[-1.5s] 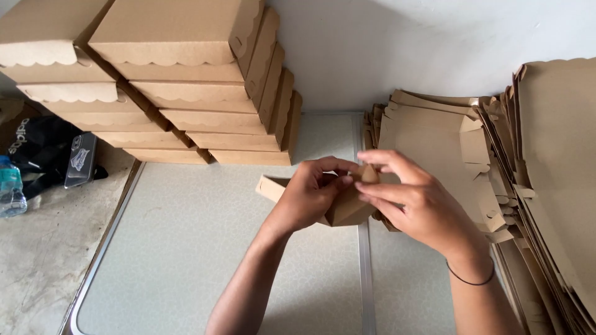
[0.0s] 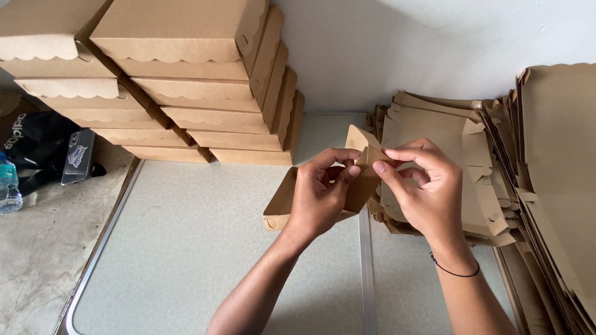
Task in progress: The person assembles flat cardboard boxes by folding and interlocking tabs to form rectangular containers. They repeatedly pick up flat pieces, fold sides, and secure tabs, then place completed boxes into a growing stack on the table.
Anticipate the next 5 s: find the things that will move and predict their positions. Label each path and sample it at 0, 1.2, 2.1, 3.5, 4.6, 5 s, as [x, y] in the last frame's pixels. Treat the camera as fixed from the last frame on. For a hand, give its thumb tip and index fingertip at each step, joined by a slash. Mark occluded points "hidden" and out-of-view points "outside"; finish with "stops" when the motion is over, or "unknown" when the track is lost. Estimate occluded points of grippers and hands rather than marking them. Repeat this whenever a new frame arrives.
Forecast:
small brown cardboard box: [335, 184] [342, 180] [344, 176] [340, 173] [344, 173] [350, 189]
left hand: [357, 166]/[361, 156] [354, 166]/[348, 139] [359, 168]/[360, 157] [360, 166]/[358, 154] [348, 163]/[361, 154] [365, 190]/[378, 149]
right hand: [375, 164]/[385, 151] [365, 183]/[372, 182] [379, 166]/[388, 175] [376, 164]/[379, 165] [358, 217]/[364, 175] [371, 221]/[376, 188]

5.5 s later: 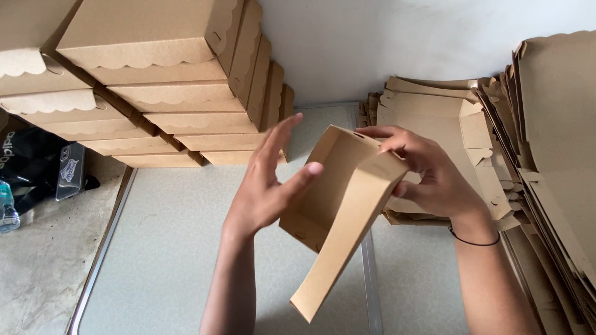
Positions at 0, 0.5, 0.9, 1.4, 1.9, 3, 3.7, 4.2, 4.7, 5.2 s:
small brown cardboard box: [343, 205] [340, 201] [355, 200] [314, 130] [333, 146] [324, 121] [320, 118] stops
left hand: [317, 165]/[300, 117] [309, 150]/[321, 130] [355, 169]/[339, 126] [257, 130]/[272, 138] [280, 129]/[268, 122] [351, 155]/[274, 104] [329, 154]/[283, 127] [353, 165]/[283, 119] [350, 161]/[292, 132] [347, 164]/[288, 125]
right hand: [394, 189]/[377, 161] [402, 146]/[391, 131] [373, 141]/[376, 123] [333, 218]/[359, 130] [401, 176]/[380, 124] [349, 188]/[361, 138] [367, 174]/[373, 148] [365, 175]/[372, 154] [365, 175]/[367, 156] [333, 193]/[374, 171]

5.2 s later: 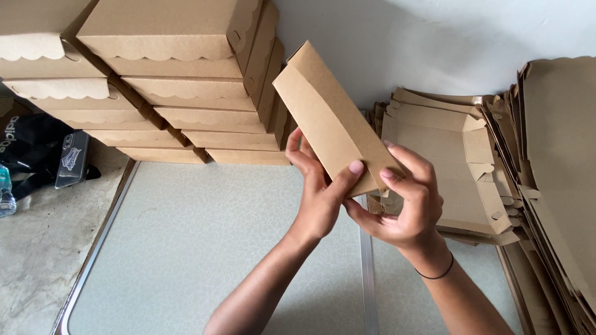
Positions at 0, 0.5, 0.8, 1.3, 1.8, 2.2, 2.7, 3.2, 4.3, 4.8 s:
small brown cardboard box: [335, 121] [320, 120] [313, 126] [316, 139] [336, 156] [359, 161] [372, 164] [258, 185] [160, 192] [209, 183]
left hand: [360, 167]/[302, 127] [333, 152]/[295, 133] [320, 159]/[297, 134] [287, 136]/[271, 116] [299, 130]/[328, 125] [313, 136]/[349, 135] [317, 141]/[328, 132] [247, 186]/[222, 176] [175, 188]/[139, 195] [230, 188]/[173, 183]
right hand: [343, 195]/[386, 176] [362, 185]/[370, 171] [335, 198]/[363, 185] [339, 226]/[376, 181] [359, 215]/[363, 187] [392, 218]/[371, 170] [394, 222]/[381, 179] [389, 210]/[373, 165] [278, 270]/[265, 251] [364, 265]/[348, 241]

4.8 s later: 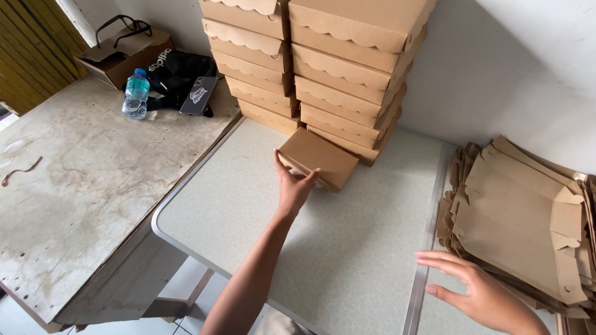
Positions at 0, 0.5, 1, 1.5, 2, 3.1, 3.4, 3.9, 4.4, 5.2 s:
small brown cardboard box: [319, 159] [335, 158] [342, 156] [344, 157] stops
left hand: [321, 172]/[273, 150] [338, 173]/[295, 152] [344, 174]/[303, 149] [347, 176]/[304, 149] [277, 124]/[267, 135] [238, 71]/[250, 74] [232, 74]/[248, 80] [217, 66]/[244, 72] [221, 66]/[238, 71] [216, 72]/[222, 77]
right hand: [426, 288]/[414, 261] [445, 257]/[446, 231] [413, 115]/[397, 124] [397, 116]/[389, 120] [401, 126]/[399, 130] [415, 109]/[393, 117] [413, 109]/[387, 117] [405, 115]/[391, 112] [408, 109]/[396, 116] [403, 130]/[399, 134]

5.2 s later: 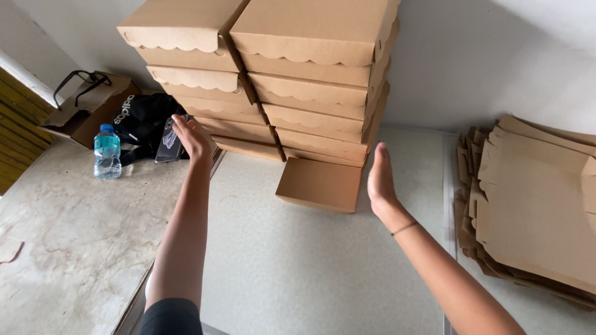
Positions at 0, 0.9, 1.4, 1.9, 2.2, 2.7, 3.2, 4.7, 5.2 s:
small brown cardboard box: [319, 185] [341, 176] [328, 181] stops
small die-cut cardboard box blank: [545, 205] [545, 205] [545, 205] [585, 207] [587, 193] [512, 229] [480, 231] [476, 235] [450, 239]
left hand: [174, 115]/[185, 117] [368, 211]/[357, 182] [363, 209]/[352, 182] [358, 212]/[353, 191] [353, 211]/[353, 196] [456, 271]/[465, 264] [405, 250]/[401, 256] [554, 235]/[584, 230] [523, 228]/[543, 231]
right hand: [383, 146]/[382, 146] outside outside outside/[595, 264] outside [468, 286]/[470, 285] [539, 267]/outside outside [574, 262]/[558, 235]

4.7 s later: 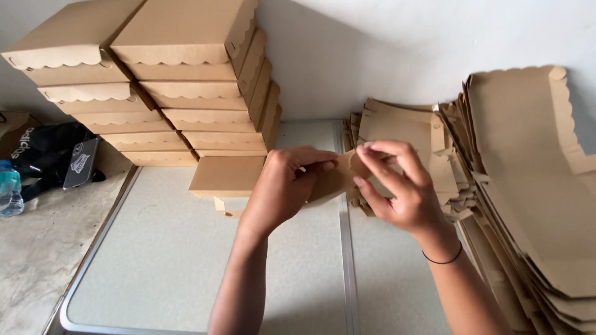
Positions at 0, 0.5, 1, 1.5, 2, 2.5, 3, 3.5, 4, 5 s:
small die-cut cardboard box blank: [312, 186] [292, 189] [294, 190] [303, 195] [329, 156] [325, 185] [328, 175] [333, 147] [332, 145] [325, 168]
left hand: [328, 165]/[340, 158] [320, 168]/[332, 167] [321, 171]/[333, 169] [352, 193]/[358, 183] [304, 138]/[306, 125] [332, 160]/[334, 139] [335, 164]/[343, 146] [340, 168]/[348, 146] [341, 171]/[351, 152] [340, 146]/[337, 137]
right hand: [360, 176]/[360, 151] [352, 183]/[338, 167] [344, 188]/[328, 175] [349, 189]/[347, 170] [320, 214]/[331, 175] [334, 199]/[344, 191] [349, 171]/[351, 163] [362, 154]/[366, 152] [360, 158]/[362, 156] [383, 252]/[342, 149]

